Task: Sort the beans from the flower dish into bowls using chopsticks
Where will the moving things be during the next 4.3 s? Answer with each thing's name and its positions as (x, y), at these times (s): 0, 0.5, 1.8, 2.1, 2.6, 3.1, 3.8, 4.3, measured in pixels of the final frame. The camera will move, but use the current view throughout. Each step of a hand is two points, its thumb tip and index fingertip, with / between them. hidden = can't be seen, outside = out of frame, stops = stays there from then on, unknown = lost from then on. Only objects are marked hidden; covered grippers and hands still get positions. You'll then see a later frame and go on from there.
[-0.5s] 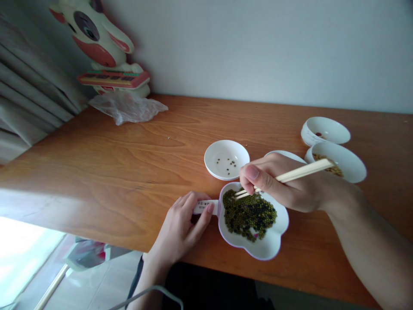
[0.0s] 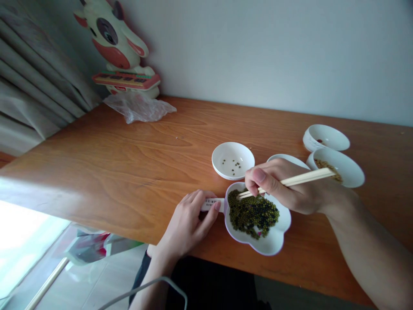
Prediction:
pair of wooden chopsticks: (282, 183) (285, 181) (282, 179) (281, 179) (312, 166) (298, 173) (284, 181) (283, 180)
right hand: (250, 179)/(262, 197) (254, 173)/(261, 198) (255, 169)/(258, 197) (252, 169)/(258, 197) (321, 131)/(283, 181) unknown

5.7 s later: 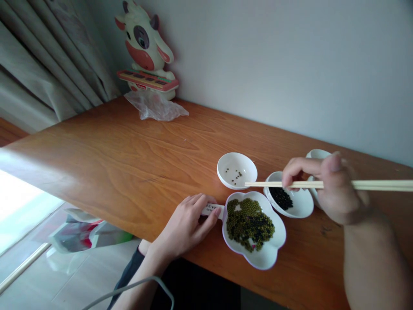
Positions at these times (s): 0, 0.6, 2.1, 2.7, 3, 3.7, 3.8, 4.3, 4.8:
pair of wooden chopsticks: (325, 184) (288, 197) (289, 195) (285, 196) (285, 196) (318, 185) (326, 183) (311, 194) (326, 206)
right hand: (330, 158)/(286, 190) (264, 186)/(267, 209) (266, 180)/(267, 209) stops

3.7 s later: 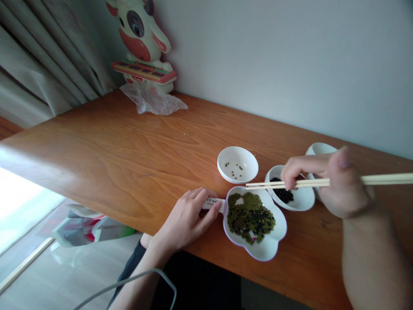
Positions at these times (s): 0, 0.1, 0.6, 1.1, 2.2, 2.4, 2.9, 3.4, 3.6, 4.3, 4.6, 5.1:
pair of wooden chopsticks: (322, 177) (331, 174) (314, 187) (330, 198) (349, 188) (361, 178) (304, 179) (288, 194) (309, 190) (325, 208) (310, 221) (316, 229)
left hand: (220, 205)/(217, 205) (219, 205)/(217, 205) (221, 204)/(216, 206) (213, 204)/(211, 194) (208, 204)/(205, 198) (207, 205)/(205, 199) (207, 205)/(205, 198) (207, 205)/(205, 198) (207, 206)/(205, 199) stops

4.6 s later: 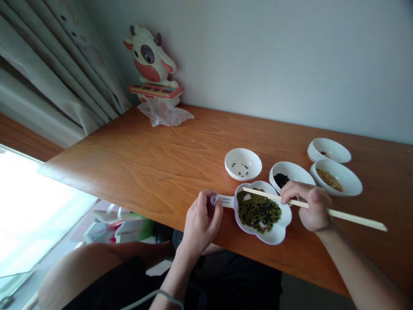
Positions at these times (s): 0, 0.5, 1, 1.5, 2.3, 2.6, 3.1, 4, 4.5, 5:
pair of wooden chopsticks: (308, 206) (314, 212) (311, 209) (309, 206) (305, 208) (308, 211) (329, 153) (295, 170) (279, 178) (276, 176)
left hand: (219, 202)/(216, 197) (219, 204)/(217, 197) (217, 202)/(217, 195) (214, 190)/(209, 203) (215, 194)/(209, 208) (216, 195)/(209, 208) (216, 194)/(210, 208) (212, 198)/(209, 211) stops
right hand: (308, 193)/(284, 209) (320, 195)/(291, 212) (316, 191)/(284, 209) (325, 190)/(286, 207) (316, 195)/(282, 210) (318, 196)/(284, 213) (342, 118)/(294, 160) unknown

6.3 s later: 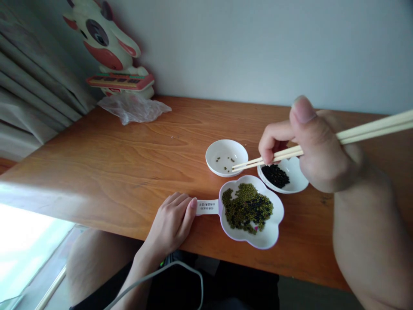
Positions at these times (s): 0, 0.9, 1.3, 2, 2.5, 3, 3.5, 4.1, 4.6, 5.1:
pair of wooden chopsticks: (313, 146) (317, 152) (270, 181) (270, 183) (269, 182) (269, 180) (273, 179) (270, 184) stops
right hand: (285, 106)/(271, 168) (273, 140)/(274, 179) (236, 179)/(260, 200) (234, 179)/(253, 199) (234, 181)/(251, 198) (233, 178)/(253, 197) (238, 175)/(255, 196) (235, 181)/(254, 198) stops

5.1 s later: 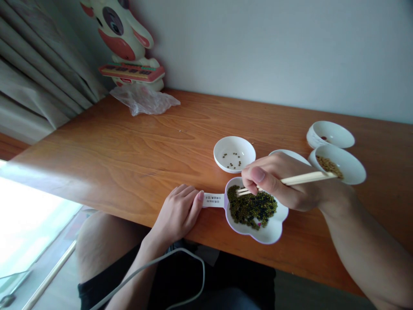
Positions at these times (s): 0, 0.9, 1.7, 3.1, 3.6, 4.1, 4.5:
pair of wooden chopsticks: (283, 183) (281, 183) (284, 181) (279, 182) (318, 168) (333, 134) (334, 137)
right hand: (247, 174)/(261, 197) (243, 175)/(257, 197) (247, 171)/(258, 194) (244, 172)/(258, 195) (315, 141)/(291, 184) (343, 95)/(296, 150) (305, 104)/(292, 159)

